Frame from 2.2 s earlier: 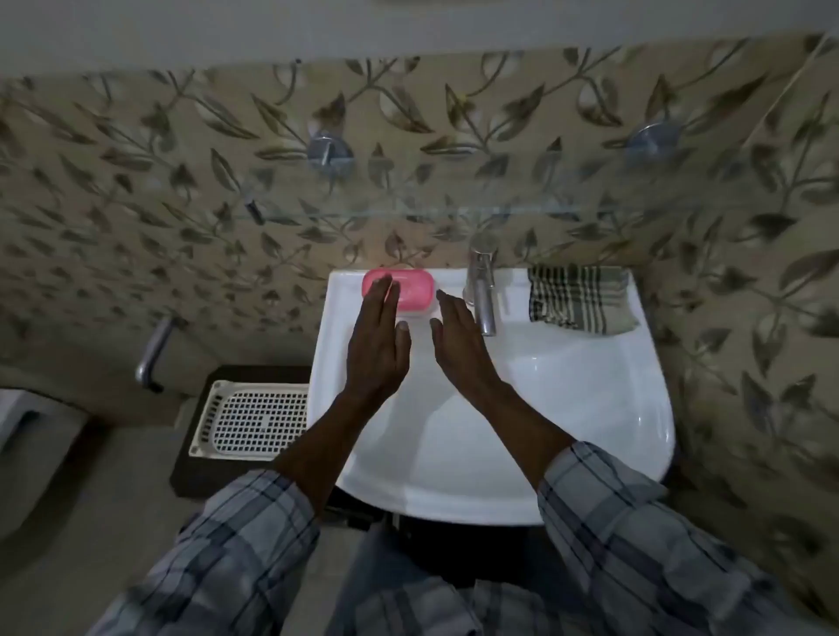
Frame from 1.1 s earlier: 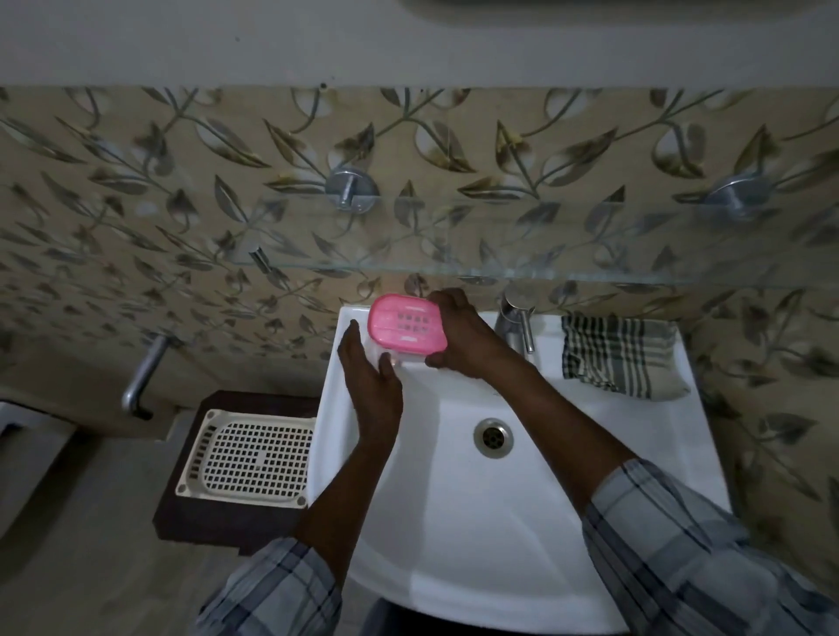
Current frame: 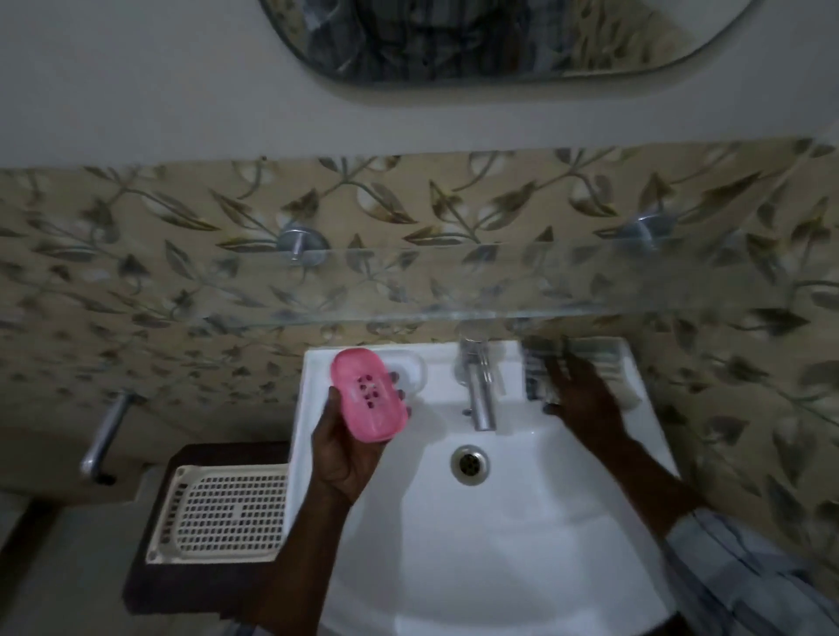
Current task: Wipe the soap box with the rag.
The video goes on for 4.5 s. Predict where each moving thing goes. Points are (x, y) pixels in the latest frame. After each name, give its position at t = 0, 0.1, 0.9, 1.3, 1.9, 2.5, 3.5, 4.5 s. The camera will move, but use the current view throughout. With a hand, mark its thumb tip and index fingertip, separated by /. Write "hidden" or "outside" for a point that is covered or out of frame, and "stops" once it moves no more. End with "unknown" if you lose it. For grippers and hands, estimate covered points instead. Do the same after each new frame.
pink soap box: (368, 395) (370, 395) (394, 406) (396, 410) (399, 418) (414, 423) (417, 438) (412, 425)
green and white checked rag: (577, 368) (573, 372) (542, 417) (479, 435) (422, 400) (413, 435) (413, 400) (414, 409)
left hand: (347, 379)/(379, 372) (351, 381)/(383, 368) (374, 389)/(423, 390) (384, 383)/(424, 390) (396, 383)/(432, 396) (404, 397)/(437, 415) (371, 376)/(420, 384) (400, 366)/(425, 381)
right hand: (550, 431)/(554, 375) (566, 414)/(556, 375) (558, 379)/(532, 369) (466, 402)/(462, 384) (427, 407)/(413, 389) (426, 438)/(409, 412) (407, 410)/(402, 406) (417, 424)/(401, 401)

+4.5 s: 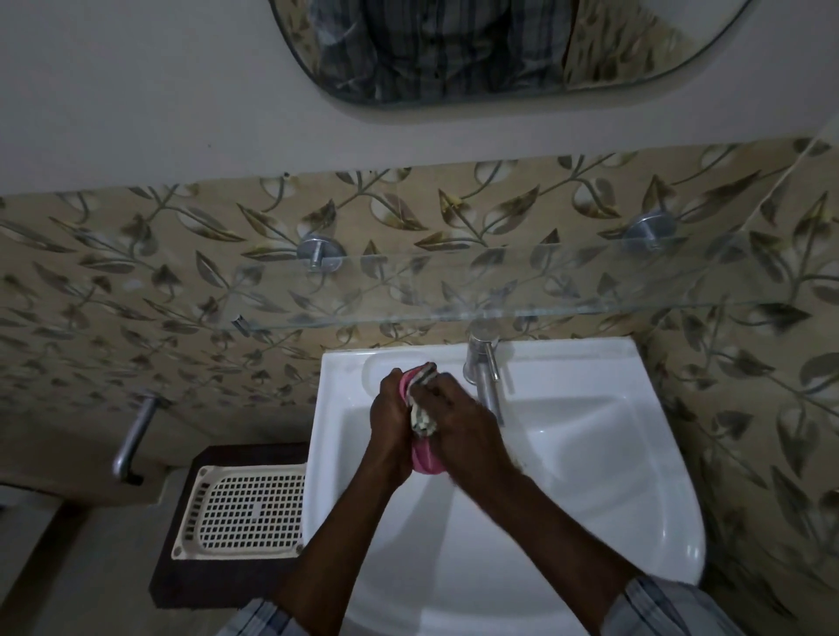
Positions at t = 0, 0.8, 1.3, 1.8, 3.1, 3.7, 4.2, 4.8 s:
pink soap box: (421, 420) (403, 414) (410, 413) (396, 404) (395, 403) (406, 401) (409, 414) (393, 419)
green and white checked rag: (422, 404) (429, 419) (424, 403) (421, 430) (429, 424) (423, 473) (415, 473) (411, 393)
left hand: (408, 364)/(432, 378) (369, 380)/(405, 373) (387, 379)/(418, 380) (373, 375)/(406, 370) (372, 367)/(401, 360) (349, 367)/(382, 367) (398, 381)/(430, 406) (404, 373)/(433, 390)
right hand: (425, 418)/(409, 397) (426, 424)/(419, 414) (441, 401)/(429, 378) (438, 447)/(416, 421) (429, 427)/(421, 419) (422, 418)/(428, 428) (390, 466)/(396, 445) (415, 412)/(394, 390)

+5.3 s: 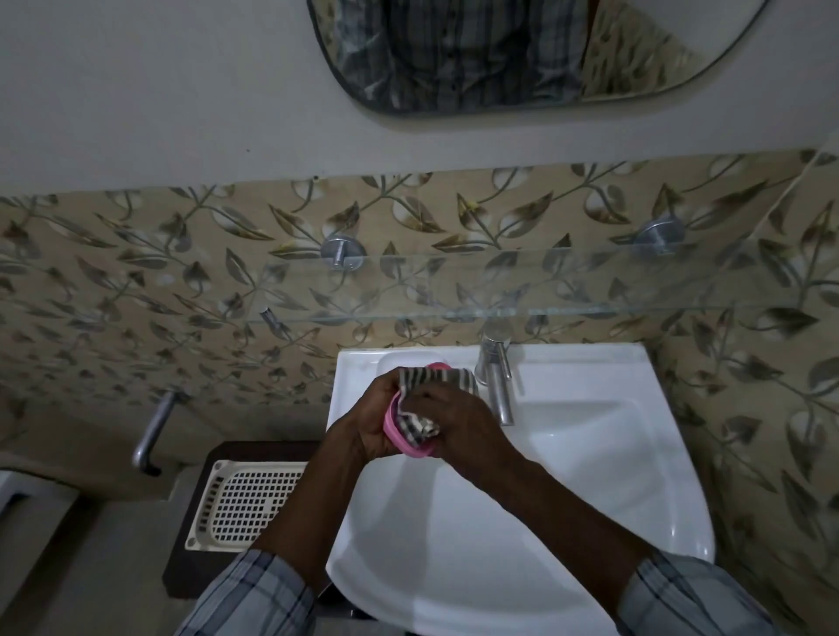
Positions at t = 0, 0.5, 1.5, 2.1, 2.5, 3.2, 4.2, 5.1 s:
pink soap box: (414, 413) (417, 419) (423, 394) (431, 410) (421, 391) (432, 389) (426, 353) (448, 379)
green and white checked rag: (425, 399) (431, 393) (445, 389) (446, 398) (444, 412) (442, 427) (440, 438) (454, 462)
left hand: (420, 374)/(451, 395) (422, 372)/(451, 396) (395, 372)/(427, 373) (417, 387)/(438, 385) (395, 367)/(429, 372) (411, 372)/(446, 385) (420, 347)/(431, 328) (431, 380)/(462, 405)
right hand: (430, 425)/(411, 402) (438, 404)/(417, 390) (448, 385)/(442, 381) (449, 400)/(435, 383) (449, 414)/(443, 404) (447, 428)/(431, 410) (441, 381)/(431, 387) (448, 412)/(445, 392)

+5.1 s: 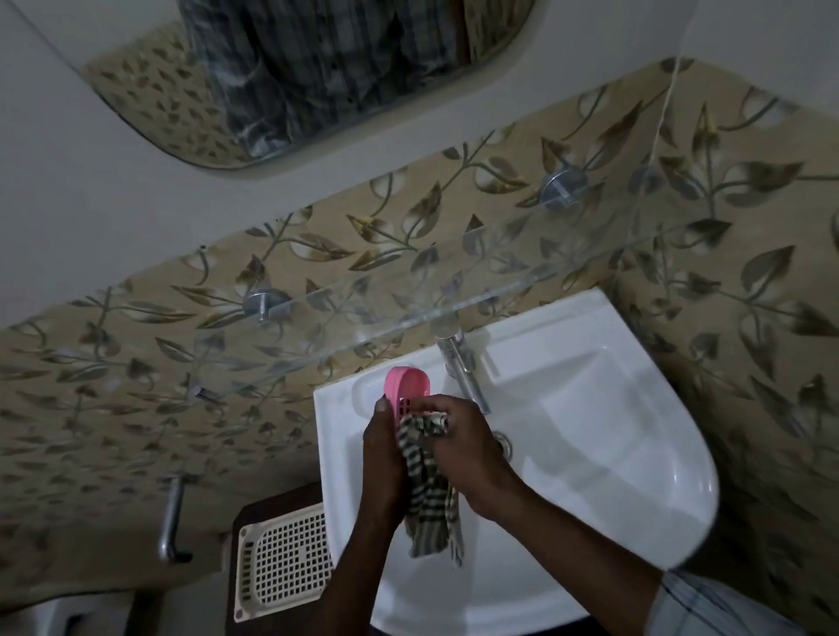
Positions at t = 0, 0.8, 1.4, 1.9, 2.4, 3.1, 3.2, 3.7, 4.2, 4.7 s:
pink soap box: (406, 393) (374, 457) (382, 456) (377, 408) (391, 466) (380, 481) (387, 477) (377, 470) (382, 466) (392, 482)
green and white checked rag: (426, 479) (388, 457) (428, 501) (395, 504) (438, 455) (404, 455) (411, 476) (410, 456) (414, 441) (418, 449)
left hand: (390, 400)/(428, 414) (377, 421)/(404, 421) (367, 421)/(398, 426) (367, 402)/(391, 393) (401, 462)/(374, 439) (402, 480)/(405, 473) (407, 477)/(409, 469) (394, 466)/(391, 474) (397, 462)/(396, 452) (412, 479)/(394, 490)
right hand: (408, 430)/(399, 412) (408, 445)/(371, 427) (410, 459)/(398, 449) (390, 453)/(378, 435) (410, 439)/(399, 399) (412, 448)/(393, 437) (410, 448)/(399, 457) (415, 474)/(400, 408) (431, 460)/(427, 408) (424, 487)/(409, 434)

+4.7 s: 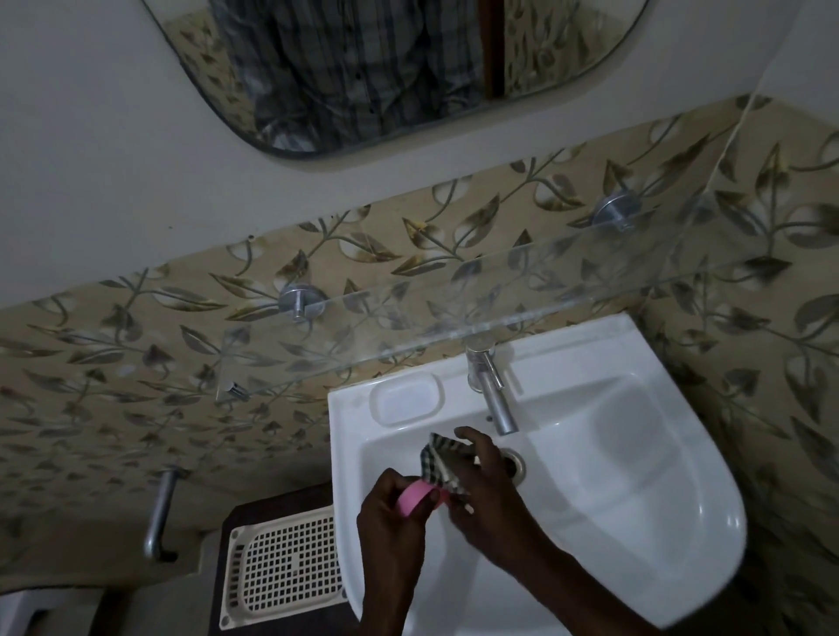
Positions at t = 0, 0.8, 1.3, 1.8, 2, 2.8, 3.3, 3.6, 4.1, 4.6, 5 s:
pink soap box: (418, 496) (419, 506) (418, 494) (429, 463) (414, 480) (424, 457) (407, 460) (406, 453) (419, 463) (410, 431) (362, 463)
green and white checked rag: (446, 463) (436, 481) (441, 457) (452, 455) (431, 465) (433, 437) (425, 437) (439, 453) (421, 418) (444, 476) (465, 471)
left hand: (438, 494)/(421, 505) (431, 489)/(436, 486) (436, 495)/(429, 491) (442, 459)/(437, 496) (429, 468)/(428, 498) (427, 437)/(430, 449) (413, 452)/(346, 414) (411, 451)/(370, 420) (421, 430)/(430, 432) (408, 399)/(396, 390) (355, 433)/(394, 433)
right hand: (450, 503)/(437, 447) (453, 492)/(430, 458) (469, 470)/(437, 431) (449, 457)/(438, 440) (453, 473)/(425, 441) (445, 451)/(432, 422) (445, 440)/(418, 417) (432, 417)/(419, 402) (428, 419)/(413, 390) (438, 420)/(422, 420) (455, 437)/(447, 423)

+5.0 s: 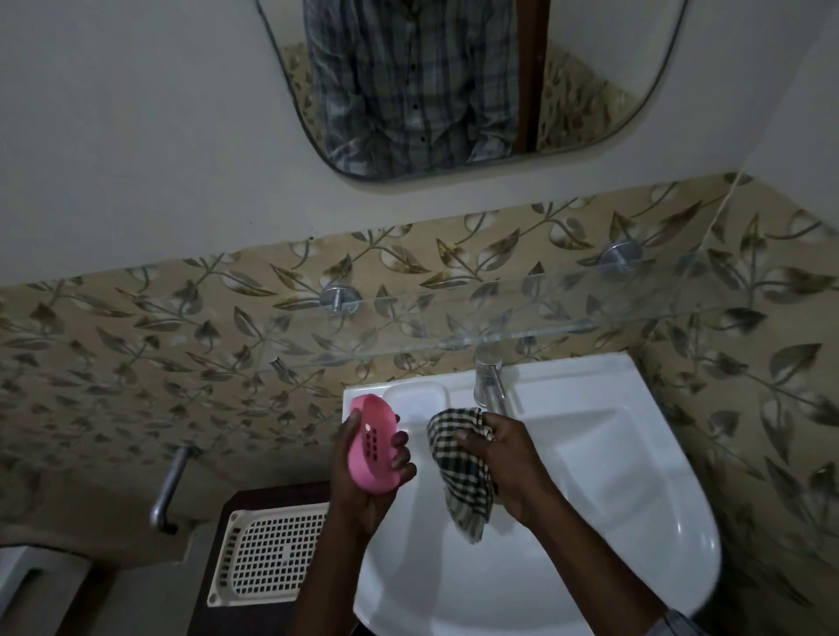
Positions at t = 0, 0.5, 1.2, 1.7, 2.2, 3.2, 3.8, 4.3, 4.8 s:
pink soap box: (374, 443) (385, 452) (406, 451) (390, 449) (404, 459) (419, 407) (419, 409) (406, 442) (397, 440)
green and white checked rag: (463, 466) (459, 429) (443, 418) (418, 424) (420, 458) (451, 443) (439, 448) (424, 433) (419, 426)
left hand: (372, 414)/(404, 424) (378, 425)/(440, 419) (394, 414)/(440, 446) (407, 400)/(428, 434) (421, 419)/(438, 450) (422, 415)/(447, 408) (409, 425)/(448, 430) (401, 411)/(437, 424) (379, 402)/(422, 428)
right hand: (458, 434)/(452, 421) (463, 402)/(462, 393) (442, 439)/(432, 423) (452, 448)/(422, 439) (431, 475)/(410, 476) (419, 413)/(426, 406) (437, 416)/(426, 413) (435, 473)/(406, 451) (435, 445)/(412, 442)

